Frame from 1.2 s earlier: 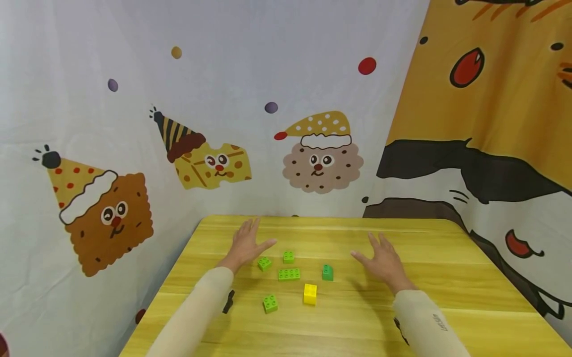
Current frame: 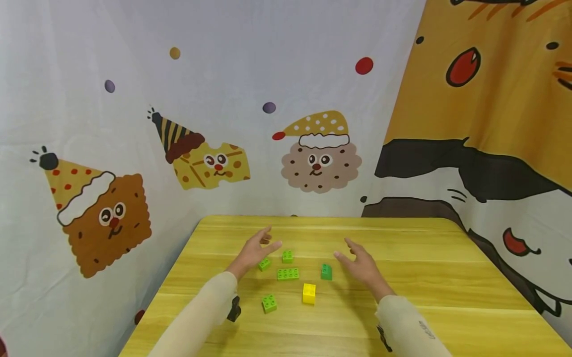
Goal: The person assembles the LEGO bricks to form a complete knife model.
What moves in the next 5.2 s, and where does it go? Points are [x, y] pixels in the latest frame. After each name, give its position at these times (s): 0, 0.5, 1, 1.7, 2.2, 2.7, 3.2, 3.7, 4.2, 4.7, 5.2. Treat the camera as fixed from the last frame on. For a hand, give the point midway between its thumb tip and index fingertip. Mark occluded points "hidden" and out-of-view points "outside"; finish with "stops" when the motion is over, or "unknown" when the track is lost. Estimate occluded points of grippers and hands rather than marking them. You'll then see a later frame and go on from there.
left hand: [277, 235] [280, 245] [281, 257] [281, 268] [282, 271] [283, 274] [284, 275] [285, 277] [285, 278] [283, 275] [285, 266]
right hand: [343, 246] [336, 253] [326, 266] [316, 286] [314, 294] stops

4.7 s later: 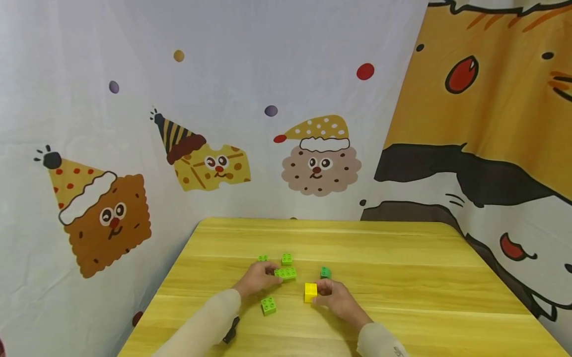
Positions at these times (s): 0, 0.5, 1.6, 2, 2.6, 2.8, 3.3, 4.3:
long lime green LEGO brick: [285, 274] [287, 267] [301, 268] [305, 275] [309, 284] stops
left hand: [283, 277] [285, 269] [297, 271] [303, 279] [307, 287] stops

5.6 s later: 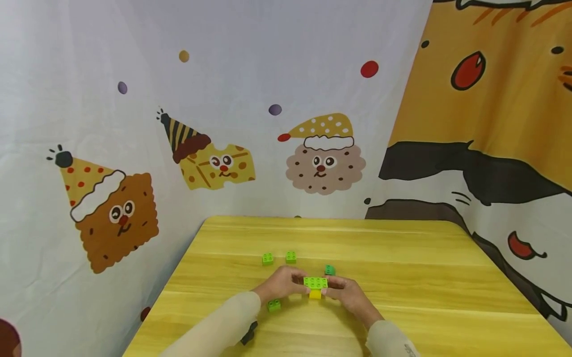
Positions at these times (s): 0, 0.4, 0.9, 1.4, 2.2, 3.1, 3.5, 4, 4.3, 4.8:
small square lime green LEGO brick: [267, 259] [267, 259] [267, 259] [267, 259] [267, 259] [268, 259] [267, 258] [270, 250] [271, 246] [277, 241]
left hand: [313, 289] [309, 278] [290, 253] [271, 244] [266, 255] [268, 260] [267, 259] [269, 251] [270, 247] [276, 242]

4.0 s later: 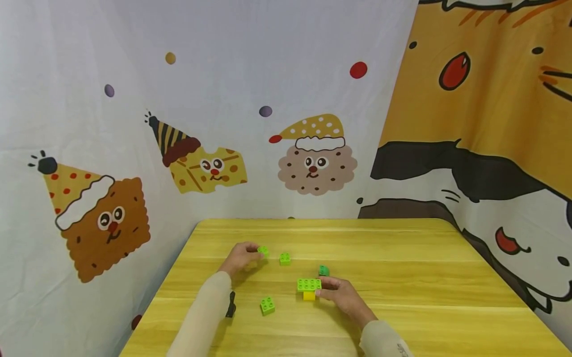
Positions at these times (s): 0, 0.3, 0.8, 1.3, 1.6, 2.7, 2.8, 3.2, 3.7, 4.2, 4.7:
small square lime green LEGO brick: [263, 252] [264, 248] [270, 243] [279, 243] [285, 246] [300, 258] [301, 259] [306, 268] [308, 274] [308, 278] [309, 279]
left hand: [263, 253] [264, 249] [270, 244] [280, 245] [286, 247] [301, 260] [303, 262] [307, 270] [310, 277] [310, 281] [311, 282]

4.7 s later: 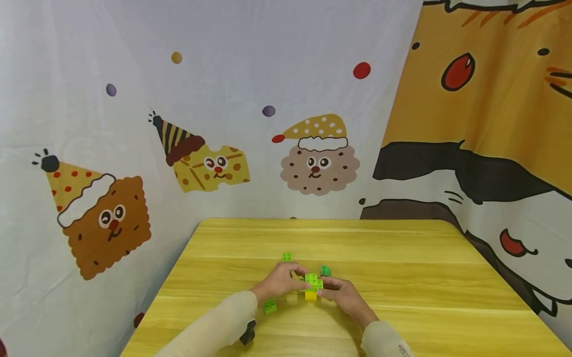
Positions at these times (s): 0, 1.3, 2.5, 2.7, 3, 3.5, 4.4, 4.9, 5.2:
left hand: [313, 283] [314, 284] [298, 269] [291, 269] [285, 270] [276, 281] [270, 300] [275, 300] [275, 302]

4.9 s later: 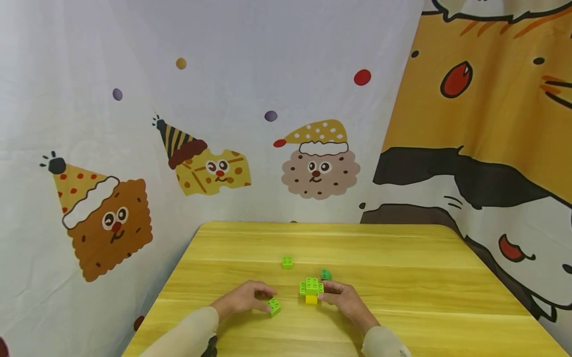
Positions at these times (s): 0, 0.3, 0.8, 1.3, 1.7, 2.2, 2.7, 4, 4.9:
small square lime green LEGO brick: [273, 306] [273, 307] [275, 307] [275, 306] [275, 297] [276, 282] [278, 274] [294, 263] [305, 266]
left hand: [275, 304] [276, 305] [275, 306] [275, 307] [275, 297] [276, 283] [279, 276] [295, 265] [306, 269]

